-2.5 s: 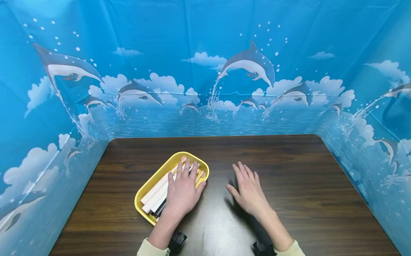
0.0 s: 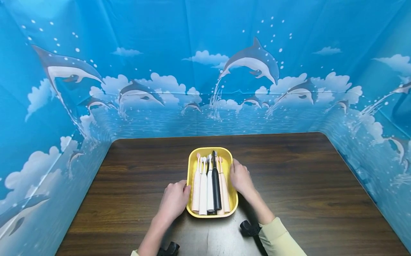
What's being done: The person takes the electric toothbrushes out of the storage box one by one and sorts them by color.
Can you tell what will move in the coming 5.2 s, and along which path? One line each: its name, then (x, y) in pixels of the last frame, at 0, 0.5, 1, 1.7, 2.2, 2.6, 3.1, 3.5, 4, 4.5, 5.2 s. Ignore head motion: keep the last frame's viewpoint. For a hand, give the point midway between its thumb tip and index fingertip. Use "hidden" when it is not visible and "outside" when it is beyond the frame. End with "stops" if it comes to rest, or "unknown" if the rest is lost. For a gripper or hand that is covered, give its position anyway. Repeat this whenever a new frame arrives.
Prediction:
black electric toothbrush: (215, 182) (218, 181) (217, 181) (217, 181) (217, 178) (218, 174) (228, 179) (240, 159) (249, 151) stops
left hand: (184, 186) (187, 185) (186, 179) (198, 179) stops
right hand: (226, 165) (228, 159) (231, 155) (211, 162) (210, 166) (211, 167) (220, 167) (234, 150) (244, 145) (241, 146) (241, 149)

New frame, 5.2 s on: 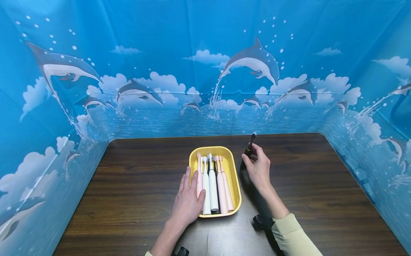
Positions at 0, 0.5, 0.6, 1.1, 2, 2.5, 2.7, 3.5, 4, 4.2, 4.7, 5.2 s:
pink electric toothbrush: (221, 186) (221, 186) (221, 186) (221, 186) (220, 186) (219, 179) (220, 179) (234, 173) (268, 155) (276, 152) (280, 153) (280, 152)
right hand: (241, 150) (250, 146) (250, 145) (216, 153) (212, 163) (211, 167) (212, 172) (226, 169) (260, 152) (269, 148) (273, 150) (275, 150)

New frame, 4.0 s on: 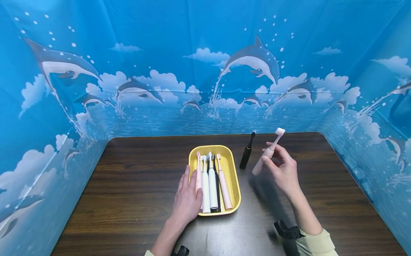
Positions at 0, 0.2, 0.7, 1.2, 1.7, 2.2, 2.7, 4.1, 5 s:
pink electric toothbrush: (268, 154) (275, 151) (279, 152) stops
right hand: (260, 151) (269, 147) (273, 149) (275, 149) (276, 149) (290, 147) (235, 166) (211, 170) (209, 172)

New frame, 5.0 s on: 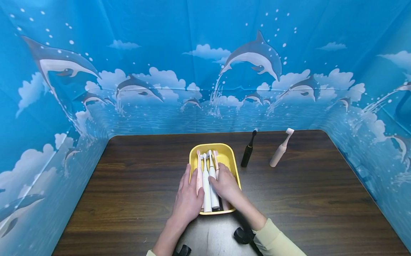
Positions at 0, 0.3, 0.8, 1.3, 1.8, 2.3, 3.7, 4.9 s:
pink electric toothbrush: (219, 177) (216, 174) (215, 175) (219, 177) (232, 174) (242, 173) (293, 158) (289, 153)
right hand: (209, 170) (209, 170) (209, 175) (213, 178) (223, 174) (233, 174) (287, 156) (284, 152)

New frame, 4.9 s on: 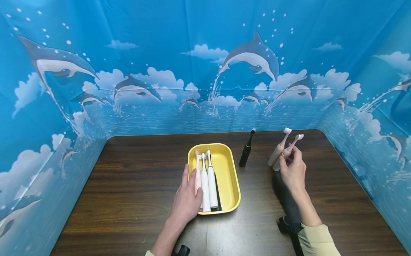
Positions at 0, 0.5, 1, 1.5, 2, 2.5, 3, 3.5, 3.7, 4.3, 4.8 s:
right hand: (282, 151) (287, 148) (216, 166) (204, 171) (206, 172) (207, 173) (206, 175) (206, 178) (207, 180) (206, 176) (208, 170)

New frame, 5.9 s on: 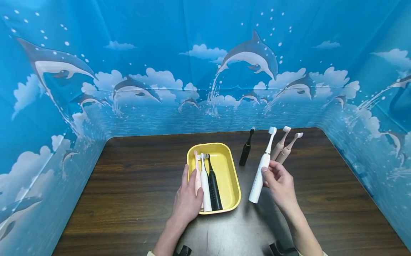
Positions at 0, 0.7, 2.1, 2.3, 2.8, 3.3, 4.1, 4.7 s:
white electric toothbrush: (263, 167) (295, 167) (298, 195) stops
right hand: (260, 166) (291, 169) (293, 198) (292, 198) (293, 197) (313, 191) (285, 193) (219, 168)

